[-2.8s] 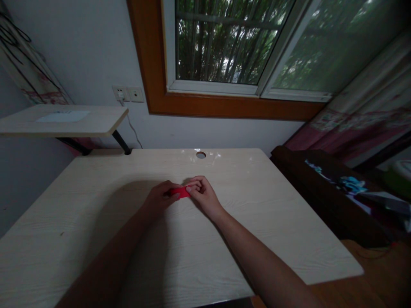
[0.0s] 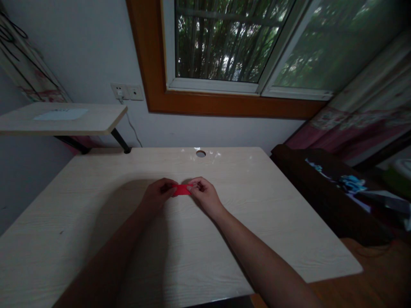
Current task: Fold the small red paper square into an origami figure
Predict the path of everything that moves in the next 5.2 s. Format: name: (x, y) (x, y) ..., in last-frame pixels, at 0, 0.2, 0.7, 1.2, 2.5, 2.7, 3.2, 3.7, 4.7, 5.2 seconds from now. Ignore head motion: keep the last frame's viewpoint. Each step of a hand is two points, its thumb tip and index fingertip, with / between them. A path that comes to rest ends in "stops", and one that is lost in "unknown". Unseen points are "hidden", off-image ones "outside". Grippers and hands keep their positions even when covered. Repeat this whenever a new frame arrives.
right hand: (188, 188)/(189, 185) (188, 188)/(190, 183) (189, 186)/(193, 177) (192, 186)/(194, 178) (191, 188)/(192, 180) (190, 187)/(191, 180) (187, 190)/(188, 181) stops

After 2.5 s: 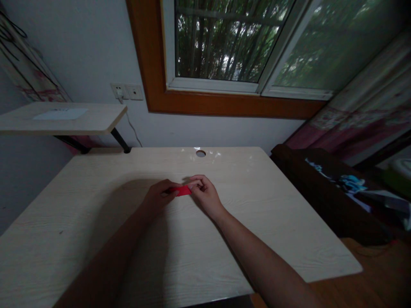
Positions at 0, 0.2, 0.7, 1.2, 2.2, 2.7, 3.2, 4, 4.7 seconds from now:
right hand: (191, 188)/(191, 180) (190, 187)/(190, 180) (187, 190)/(188, 181) (187, 190)/(188, 181) (187, 190)/(188, 181) (187, 190)/(187, 181) (186, 191)/(186, 183) stops

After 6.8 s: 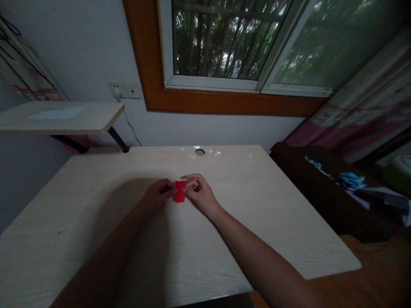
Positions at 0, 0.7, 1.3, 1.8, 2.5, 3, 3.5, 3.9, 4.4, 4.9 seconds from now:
small red folded paper: (180, 191) (178, 192) (176, 189) (173, 186) (174, 187) (173, 186) (178, 193) (179, 197) (179, 194) (182, 193)

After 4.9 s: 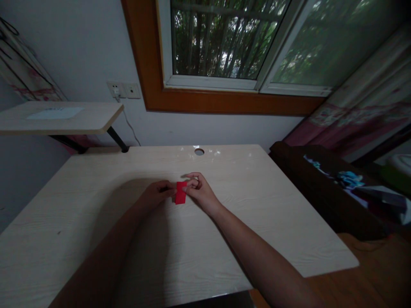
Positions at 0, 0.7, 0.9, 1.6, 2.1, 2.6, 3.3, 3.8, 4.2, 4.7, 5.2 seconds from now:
right hand: (184, 189)/(188, 177) (182, 192)/(186, 179) (182, 193)/(185, 179) (184, 190)/(188, 178) (186, 187)/(191, 177) (184, 188)/(190, 178) (184, 187)/(189, 177) (182, 192)/(185, 181) (182, 193)/(180, 183) (181, 193)/(178, 193) (187, 189)/(184, 188)

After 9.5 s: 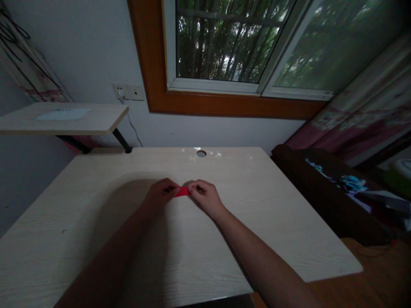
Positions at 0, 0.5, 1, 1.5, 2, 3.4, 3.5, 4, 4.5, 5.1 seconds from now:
left hand: (178, 189)/(178, 190) (179, 192)/(178, 195) (176, 189)/(175, 192) (175, 188)/(173, 192) (175, 185)/(175, 180) (180, 194)/(181, 183) stops
right hand: (190, 189)/(187, 189) (189, 192)/(186, 192) (192, 186)/(190, 186) (192, 186)/(190, 188) (195, 184)/(191, 185) (196, 182)/(190, 184) (196, 181)/(190, 185) (196, 180)/(191, 188) (194, 182)/(189, 187) (193, 184)/(189, 185)

